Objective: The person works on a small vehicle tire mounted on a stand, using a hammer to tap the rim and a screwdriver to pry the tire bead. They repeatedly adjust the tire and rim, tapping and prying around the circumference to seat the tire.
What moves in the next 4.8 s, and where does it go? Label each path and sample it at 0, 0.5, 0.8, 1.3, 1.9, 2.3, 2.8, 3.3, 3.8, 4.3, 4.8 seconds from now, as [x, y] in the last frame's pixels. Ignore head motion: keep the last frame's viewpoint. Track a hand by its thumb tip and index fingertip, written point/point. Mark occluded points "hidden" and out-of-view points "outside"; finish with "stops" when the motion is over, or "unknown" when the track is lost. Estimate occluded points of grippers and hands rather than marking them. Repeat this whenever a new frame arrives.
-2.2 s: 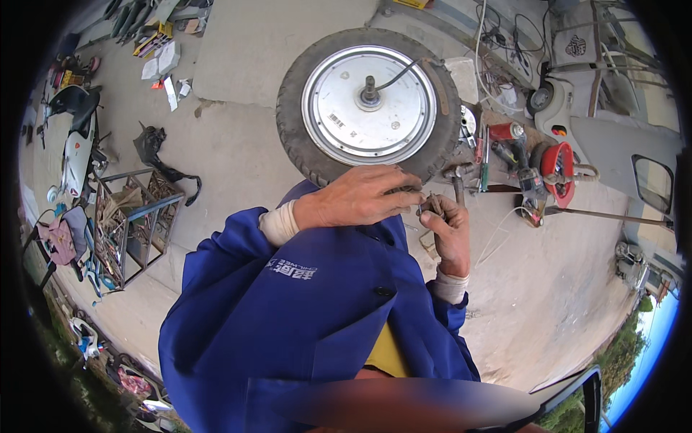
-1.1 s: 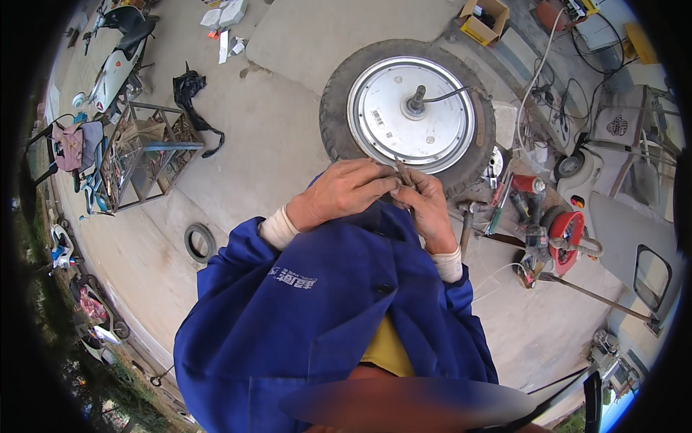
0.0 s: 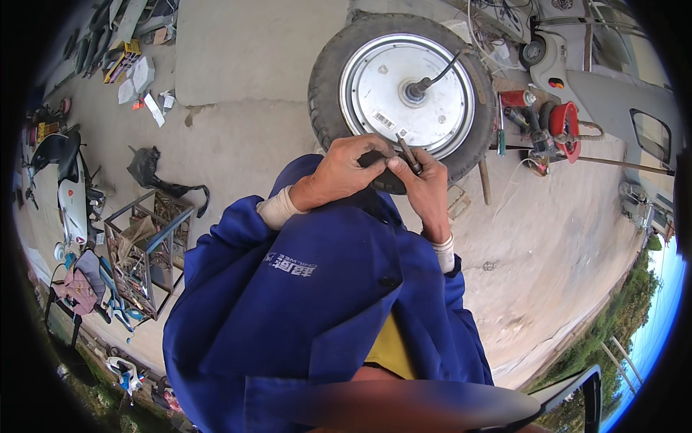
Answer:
chrome socket with bit: [410, 155] [415, 148] [420, 149] [400, 125] [378, 114] [364, 105] [366, 106] [368, 107] [364, 108] stops
left hand: [386, 162]/[387, 153] [356, 125]/[355, 119] [355, 123]/[352, 117] [359, 126]/[356, 116] [360, 121]/[359, 115] [361, 118]/[360, 104] [366, 118]/[363, 103] [367, 121]/[366, 101] stops
right hand: [390, 158]/[397, 161] [413, 156]/[417, 142] [416, 155]/[424, 145] [393, 130]/[405, 114] [376, 118]/[384, 103] [360, 117]/[366, 100] [365, 116]/[368, 93] [360, 118]/[367, 100] [362, 119]/[369, 98] [359, 116]/[373, 97] [375, 119]/[362, 105]

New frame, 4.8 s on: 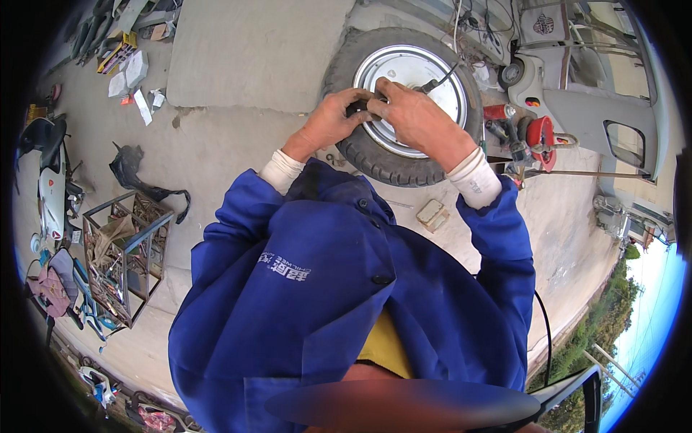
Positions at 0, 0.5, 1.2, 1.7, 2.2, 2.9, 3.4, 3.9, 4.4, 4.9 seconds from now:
chrome socket with bit: [370, 103] [372, 103] hidden hidden hidden hidden [374, 106] [379, 114] [351, 107] [350, 108]
dark pointed screwdriver tool: hidden [379, 112] [382, 113] [383, 114] [385, 114] [381, 114] [455, 129] [515, 147] [438, 153] hidden
left hand: [371, 116]/[372, 98] [366, 108]/[373, 95] [365, 103]/[374, 90] [365, 104]/[374, 92] [365, 103]/[374, 91] [363, 103]/[374, 89] [372, 117]/[379, 95] [378, 118]/[388, 97] [350, 90]/[346, 103] [350, 92]/[349, 100]
right hand: [384, 114]/[373, 101] [382, 112]/[389, 99] [385, 113]/[387, 102] [386, 116]/[392, 105] [391, 114]/[396, 104] [386, 116]/[387, 105] [382, 113]/[400, 101] [505, 145]/[502, 142] [441, 150]/[441, 150] [428, 142]/[429, 135]

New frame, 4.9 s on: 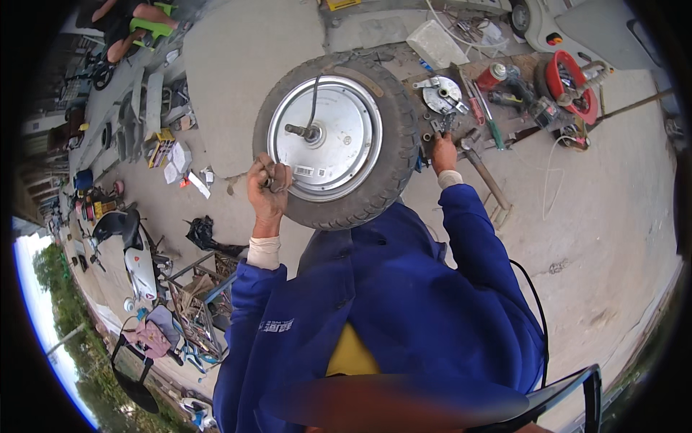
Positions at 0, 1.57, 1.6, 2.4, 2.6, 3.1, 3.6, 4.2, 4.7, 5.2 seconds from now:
hub motor wheel with black tire: [329, 140] [329, 140] [321, 134] [325, 136] [330, 133] [314, 130] [292, 133] [301, 134] [325, 139] [334, 136]
chrome socket with bit: [271, 181] [286, 169] [286, 171] [283, 178] [273, 180] [244, 175] hidden hidden [248, 182] [288, 170]
left hand: [262, 169]/[269, 173] [277, 163]/[283, 172] [278, 165]/[284, 174] [289, 172]/[295, 178] [281, 169]/[283, 174] [246, 173]/[245, 167] [235, 191]/[235, 181] [248, 187]/[249, 179] [261, 170]/[262, 154] [300, 164]/[293, 153]
right hand: [436, 144]/[434, 136] [372, 104]/[373, 99] [372, 110]/[373, 105] [390, 152]/[389, 150] [380, 161]/[381, 158] [346, 186]/[345, 172] [344, 213]/[343, 196] [351, 213]/[351, 197] [353, 187]/[355, 178] [409, 112]/[413, 107]

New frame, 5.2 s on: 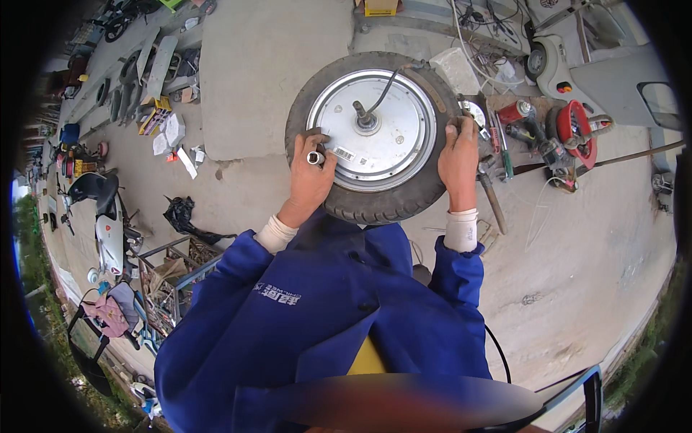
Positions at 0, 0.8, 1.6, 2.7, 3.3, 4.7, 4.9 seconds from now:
chrome socket with bit: [316, 158] [322, 133] [322, 133] [362, 181] hidden hidden hidden
left hand: [331, 154]/[325, 141] [308, 125]/[305, 124] [320, 161]/[288, 139] [353, 187]/[352, 174] [370, 190]/[373, 162] stops
right hand: [450, 125]/[453, 122] [455, 131]/[458, 127] [440, 158]/[446, 151] [401, 193]/[415, 174] [416, 186]/[427, 173] [417, 185]/[418, 175] [424, 186]/[426, 176]

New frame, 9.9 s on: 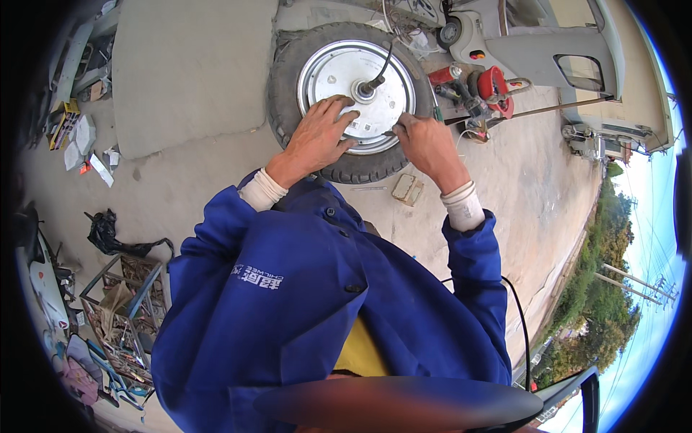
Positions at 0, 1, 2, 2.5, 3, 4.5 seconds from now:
chrome socket with bit: hidden [339, 129] [353, 138] [374, 147] [378, 151] hidden
dark pointed screwdriver tool: [394, 132] [419, 119] [438, 116] [370, 73] [328, 75] [354, 70]
left hand: [349, 141]/[358, 112] [328, 133]/[336, 121] [340, 145]/[345, 131] [358, 152]/[363, 139] [363, 150]/[367, 142] [360, 149]/[353, 107]
right hand: [399, 129]/[406, 130] [416, 118]/[417, 116] [438, 110]/[436, 109] [355, 74]/[351, 66] [324, 81]/[323, 75] [367, 73]/[360, 61]

